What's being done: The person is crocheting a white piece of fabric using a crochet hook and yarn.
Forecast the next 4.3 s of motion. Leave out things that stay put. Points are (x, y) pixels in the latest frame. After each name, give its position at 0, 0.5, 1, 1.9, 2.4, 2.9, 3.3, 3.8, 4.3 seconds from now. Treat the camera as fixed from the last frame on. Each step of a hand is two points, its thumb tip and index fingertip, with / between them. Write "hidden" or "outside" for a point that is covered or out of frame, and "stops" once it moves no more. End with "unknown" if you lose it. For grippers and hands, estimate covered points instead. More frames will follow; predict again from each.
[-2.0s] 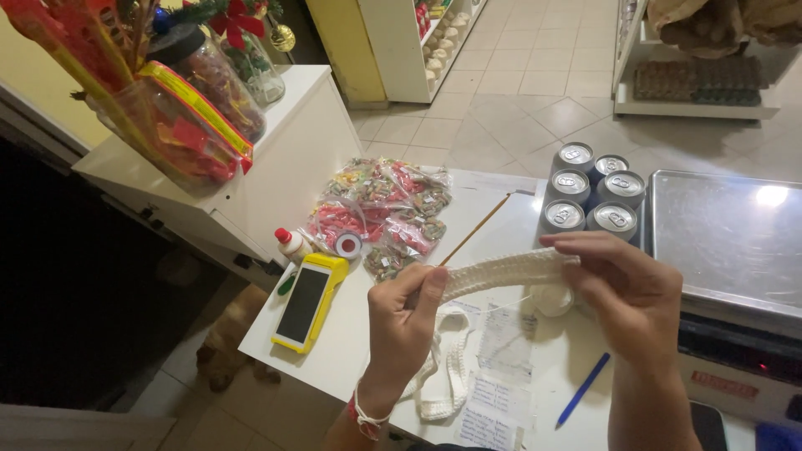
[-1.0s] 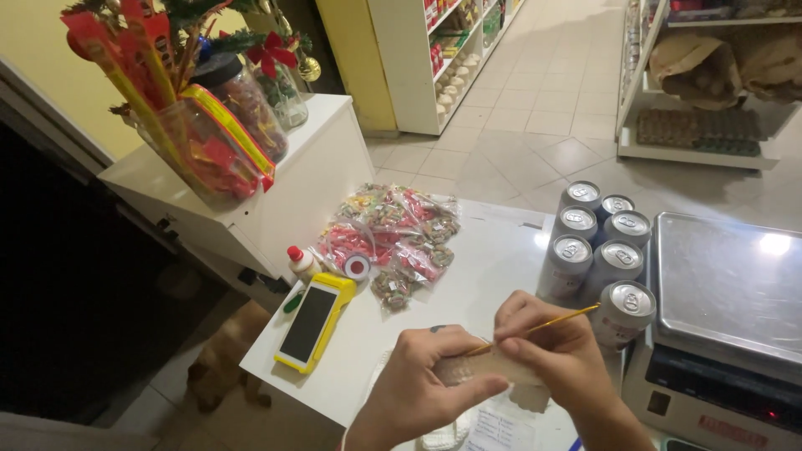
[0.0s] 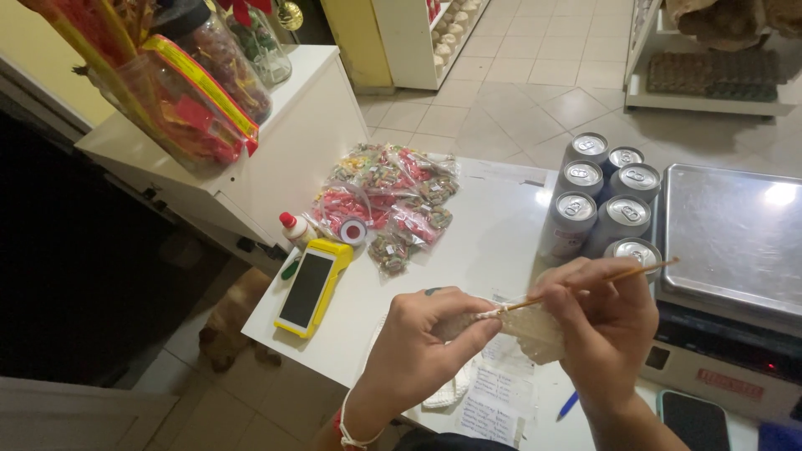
gold crochet hook: (586, 283) (551, 367) (547, 319) (581, 294) (583, 361) (594, 303) (598, 296) (553, 286) (545, 279)
white crocheted strip: (524, 326) (487, 314) (521, 335) (544, 338) (518, 320) (528, 342) (521, 369) (500, 371) (492, 327)
left hand: (498, 323)/(503, 313) (489, 315)/(483, 311) (516, 337)/(528, 312) (513, 333)/(523, 327) (513, 308)/(503, 305) (524, 339)/(519, 337) (516, 356)/(517, 358) (507, 349)/(505, 349) (486, 302)/(494, 316)
right hand: (550, 285)/(573, 286) (495, 326)/(522, 342) (543, 331)/(570, 332) (585, 281)/(592, 291) (532, 340)/(568, 355) (585, 305)/(600, 301) (595, 301)/(599, 298) (552, 275)/(562, 285) (525, 284)/(532, 288)

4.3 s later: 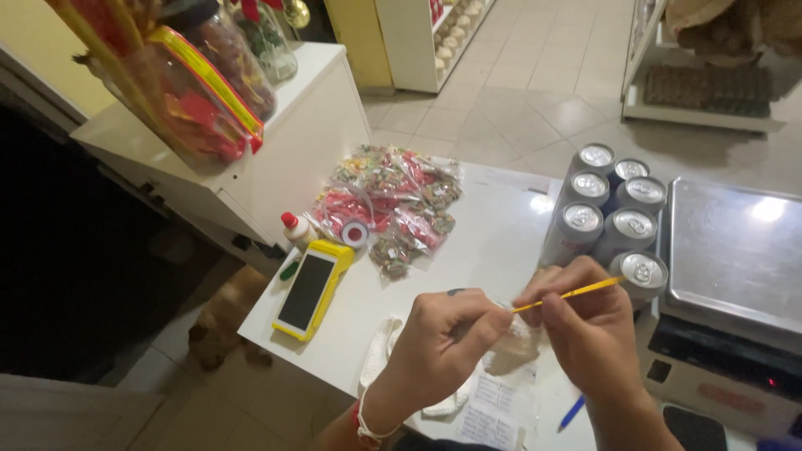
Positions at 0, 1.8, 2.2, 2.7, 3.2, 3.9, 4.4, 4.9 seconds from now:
gold crochet hook: (566, 294) hidden hidden (523, 285) (514, 266) (485, 242) (518, 266) (572, 295)
white crocheted strip: (511, 341) (306, 327) (463, 348) (500, 323) (510, 297) (506, 286) (518, 302) (514, 343)
left hand: (508, 316)/(513, 329) (246, 298)/(253, 294) (455, 322)/(464, 336) (469, 305)/(478, 315) (458, 299)/(478, 299) (437, 286)/(455, 287) (468, 295)/(487, 307) (524, 364)/(519, 328)
right hand: (546, 298)/(552, 303) outside (548, 370)/(523, 292) (518, 327)/(524, 329) (565, 277)/(566, 257) (581, 284)/(577, 266) (571, 294)/(567, 256) (542, 308)/(534, 311)

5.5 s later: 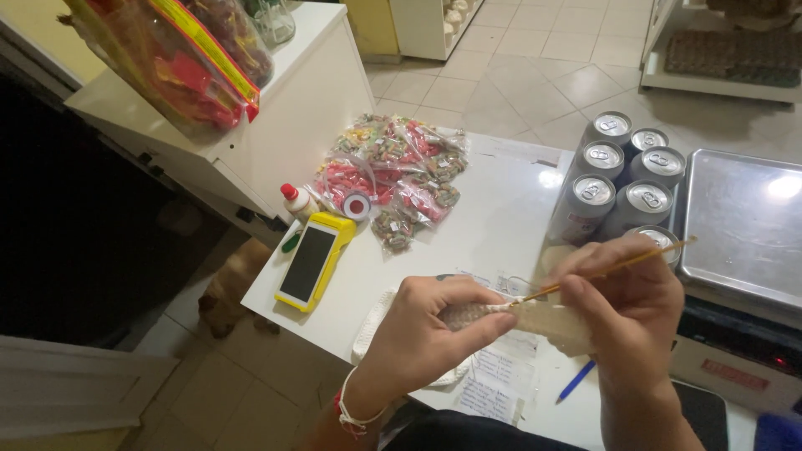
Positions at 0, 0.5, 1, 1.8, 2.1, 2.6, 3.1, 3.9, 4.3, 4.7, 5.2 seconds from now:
gold crochet hook: (599, 272) (618, 313) (556, 311) (608, 291) (558, 314) (605, 278) (596, 275) (567, 281) (602, 283) (616, 325) (548, 314)
white crocheted strip: (533, 318) (531, 314) (512, 301) (553, 315) (518, 293) (542, 330) (523, 377) (520, 316) (529, 317) (527, 313) (498, 297)
left hand: (515, 321)/(514, 310) (508, 305)/(507, 293) (519, 311)/(526, 279) (522, 298)/(523, 286) (520, 289)/(518, 271) (526, 331)/(526, 332) (518, 353)/(526, 355) (513, 317)/(508, 308) (512, 320)/(509, 302) (509, 304)/(504, 291) (514, 302)/(521, 283)
right hand: (564, 280)/(590, 275) (555, 298)/(596, 299) (526, 314)/(555, 314) (574, 289)/(609, 290) (527, 311)/(560, 321) (591, 285)/(606, 280) (587, 279)/(592, 277) (553, 283)/(561, 286) (579, 278)/(607, 279) (571, 303)/(595, 313) (525, 313)/(548, 320)

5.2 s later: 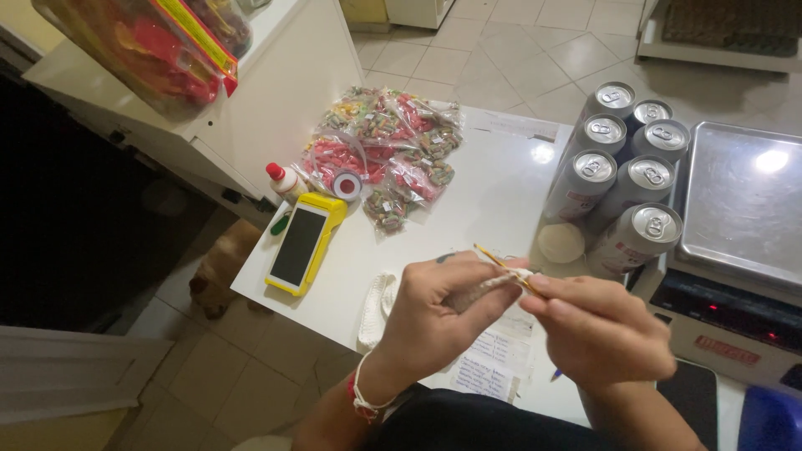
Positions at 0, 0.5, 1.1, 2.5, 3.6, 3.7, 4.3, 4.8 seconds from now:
gold crochet hook: (551, 303) (606, 263) (558, 304) (560, 261) (591, 340) (550, 324) (640, 278) (606, 301)
white crocheted strip: (499, 286) (551, 308) (508, 279) (524, 310) (517, 288) (500, 283) (559, 312) (545, 297)
left hand: (516, 292)/(524, 272) (516, 304)/(521, 296) (516, 280)/(519, 255) (513, 314)/(510, 323) (513, 281)/(501, 279) (514, 286)/(509, 272) (525, 308)/(531, 311) (519, 271)/(504, 266)
right hand: (526, 302)/(551, 309) (607, 251)/(617, 265) (528, 300)/(549, 303) (562, 253)/(568, 263) (544, 315)/(569, 320) (537, 313)/(541, 313) (637, 267)/(651, 273) (575, 287)/(599, 291)

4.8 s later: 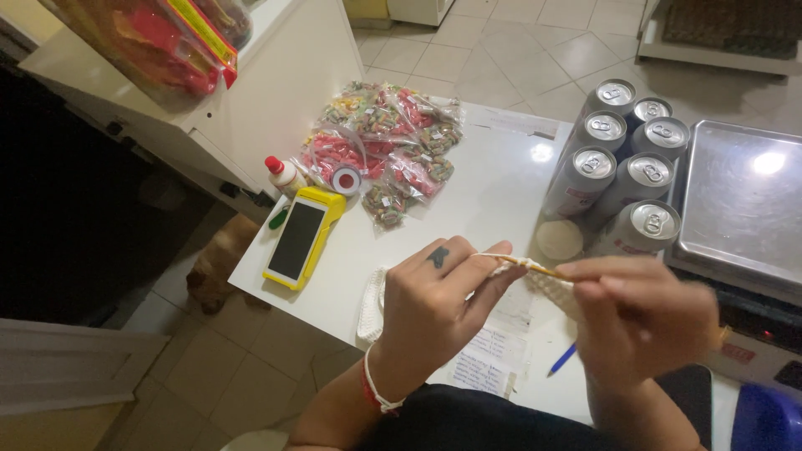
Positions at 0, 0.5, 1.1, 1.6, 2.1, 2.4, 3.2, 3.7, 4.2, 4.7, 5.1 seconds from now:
gold crochet hook: (608, 293) (603, 260) (600, 254) (549, 259) (611, 261) (631, 283) (641, 284) (615, 310) (609, 264) (616, 255) (562, 240)
white crocheted strip: (546, 288) (555, 295) (526, 357) (521, 302) (547, 302) (546, 303) (556, 311) (547, 295) (552, 296) (539, 361) (526, 293)
left hand: (521, 263)/(506, 258) (531, 299)/(541, 283) (517, 328)/(524, 331) (513, 297)/(510, 305) (524, 302)/(508, 285) (520, 296)/(504, 281) (527, 306)/(535, 292) (521, 272)/(513, 256) (532, 303)/(539, 295) (528, 337)/(536, 341) (516, 298)/(511, 300)
right hand: (576, 279)/(600, 283) (605, 263)/(618, 259) (609, 240)/(607, 245) (554, 250)/(557, 258) (606, 249)/(610, 259) (617, 279)/(636, 275) (645, 284)/(650, 275) (598, 292)/(607, 298) (612, 266)/(617, 260) (628, 245)/(615, 247) (564, 227)/(568, 239)

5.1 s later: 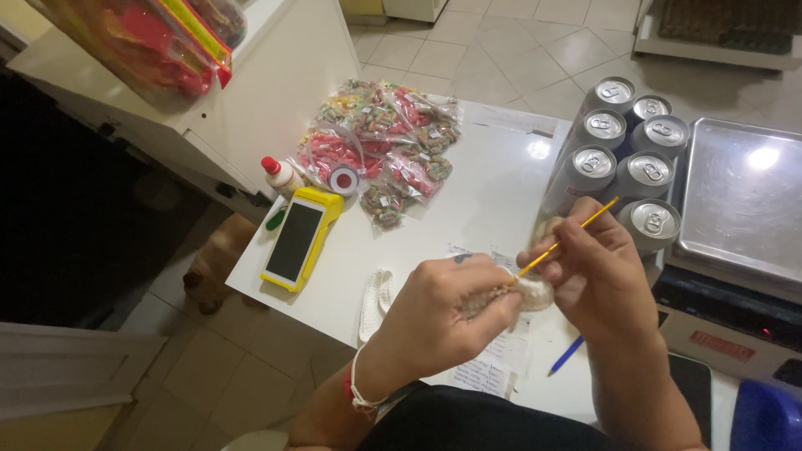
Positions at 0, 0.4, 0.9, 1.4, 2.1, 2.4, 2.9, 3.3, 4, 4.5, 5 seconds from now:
gold crochet hook: (563, 242) (564, 242) (480, 206) (465, 179) (563, 241) (587, 229) (614, 282) (579, 350) (615, 266) (574, 322) (619, 271)
white crocheted strip: (526, 296) (510, 287) (504, 254) (500, 231) (504, 289) (532, 294) (536, 299) (502, 289) (555, 319) (515, 279) (546, 321)
left hand: (516, 300)/(511, 303) (507, 264)/(509, 286) (433, 240)/(435, 261) (421, 221)/(427, 243) (516, 312)/(509, 291) (511, 307)/(511, 284) (506, 297)/(506, 285) (504, 289)/(503, 284) (519, 311)/(527, 302) (524, 287)/(522, 261) (537, 330)/(539, 324)
right hand: (565, 228)/(568, 241) (507, 282)/(507, 258) (571, 272)/(571, 236) (592, 251)/(601, 216) (543, 243)/(521, 243) (577, 235)/(573, 233) (570, 269)/(598, 273) (528, 309)/(548, 316) (610, 260)/(620, 267) (533, 306)/(558, 307) (609, 281)/(613, 273)

